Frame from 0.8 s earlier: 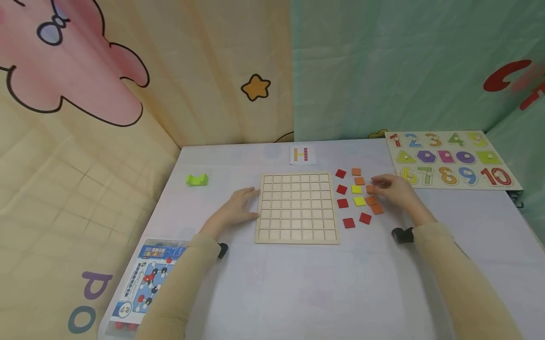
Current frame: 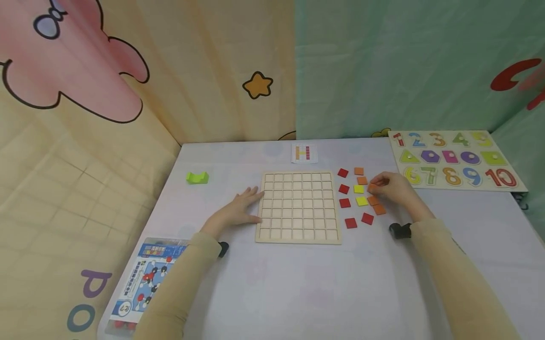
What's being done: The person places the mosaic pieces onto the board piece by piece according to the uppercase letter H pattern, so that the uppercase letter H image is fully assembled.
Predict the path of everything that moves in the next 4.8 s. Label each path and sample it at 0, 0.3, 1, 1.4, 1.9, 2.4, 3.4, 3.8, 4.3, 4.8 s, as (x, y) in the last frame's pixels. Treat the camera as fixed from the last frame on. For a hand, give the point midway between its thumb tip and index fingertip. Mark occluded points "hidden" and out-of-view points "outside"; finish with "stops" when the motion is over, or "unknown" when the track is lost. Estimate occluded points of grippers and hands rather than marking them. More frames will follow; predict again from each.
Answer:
orange square tile: (373, 189) (334, 179) (279, 186) stops
orange square tile: (373, 200) (373, 200) (373, 200) (373, 200) (373, 200) (373, 200) (373, 200) (372, 198) (296, 189) (278, 193)
right hand: (368, 186) (331, 179) (274, 183) (277, 185) (307, 180) (371, 190) (370, 199) (368, 198) (296, 189) (276, 192)

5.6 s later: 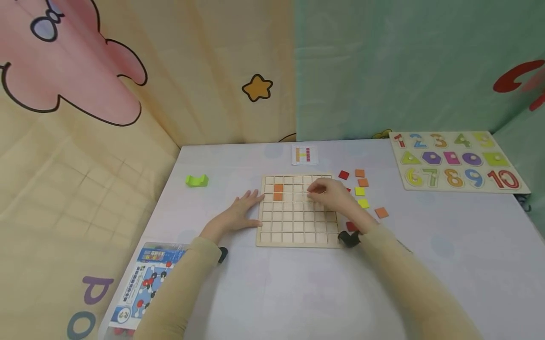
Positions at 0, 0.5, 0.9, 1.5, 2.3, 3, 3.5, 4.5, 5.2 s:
orange square tile: (381, 212) (381, 212) (382, 212) (381, 212) (323, 208) (277, 205) stops
right hand: (307, 195) (378, 210) (384, 212) (379, 213) unknown

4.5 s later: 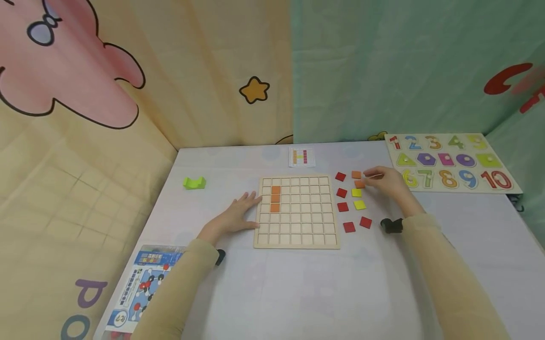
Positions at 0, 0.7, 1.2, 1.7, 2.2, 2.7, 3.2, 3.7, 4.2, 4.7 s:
orange square tile: (359, 183) (359, 183) (359, 184) (317, 200) (274, 217) stops

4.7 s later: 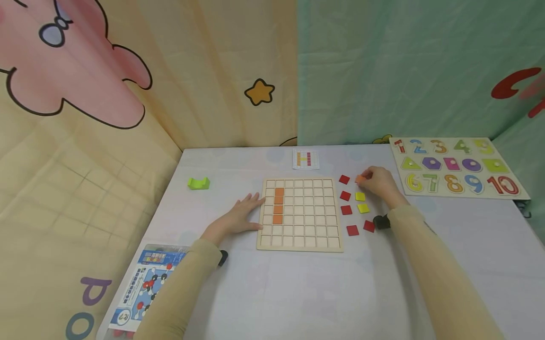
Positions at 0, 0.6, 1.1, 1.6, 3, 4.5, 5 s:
orange square tile: (359, 179) (351, 182) (292, 219) (277, 229) stops
right hand: (360, 181) (349, 183) (291, 219) (277, 229) (347, 204) (362, 210) (361, 210)

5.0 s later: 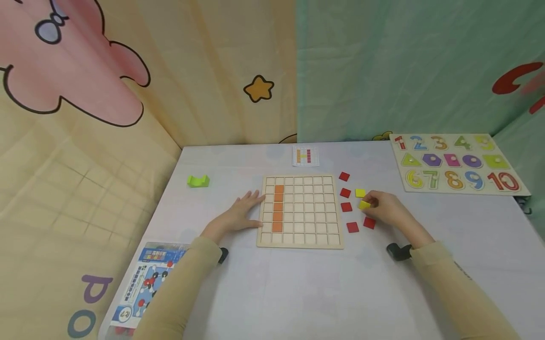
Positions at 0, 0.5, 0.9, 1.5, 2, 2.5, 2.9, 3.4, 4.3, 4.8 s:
yellow square tile: (364, 205) (323, 194) (290, 203) stops
right hand: (362, 207) (323, 194) (288, 201) (287, 206) (286, 206) (306, 190) (351, 178) (364, 182) (359, 193) (356, 194)

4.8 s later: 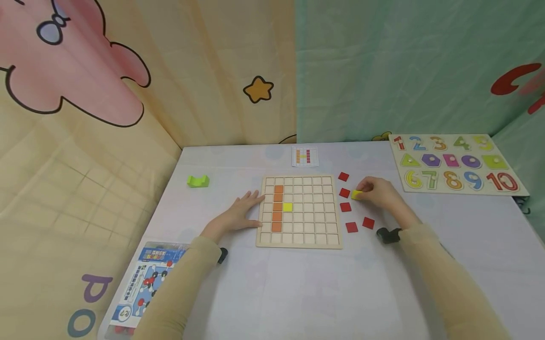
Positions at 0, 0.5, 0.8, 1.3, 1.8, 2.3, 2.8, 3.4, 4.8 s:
yellow square tile: (357, 195) (313, 202) (299, 205) stops
red square tile: (368, 223) (368, 223) (368, 223) (368, 223) (368, 223) (368, 223) (368, 223) (368, 223) (343, 198)
right hand: (355, 194) (313, 201) (299, 205) (296, 206) (296, 206) (325, 199) (364, 209) (366, 218) (342, 197)

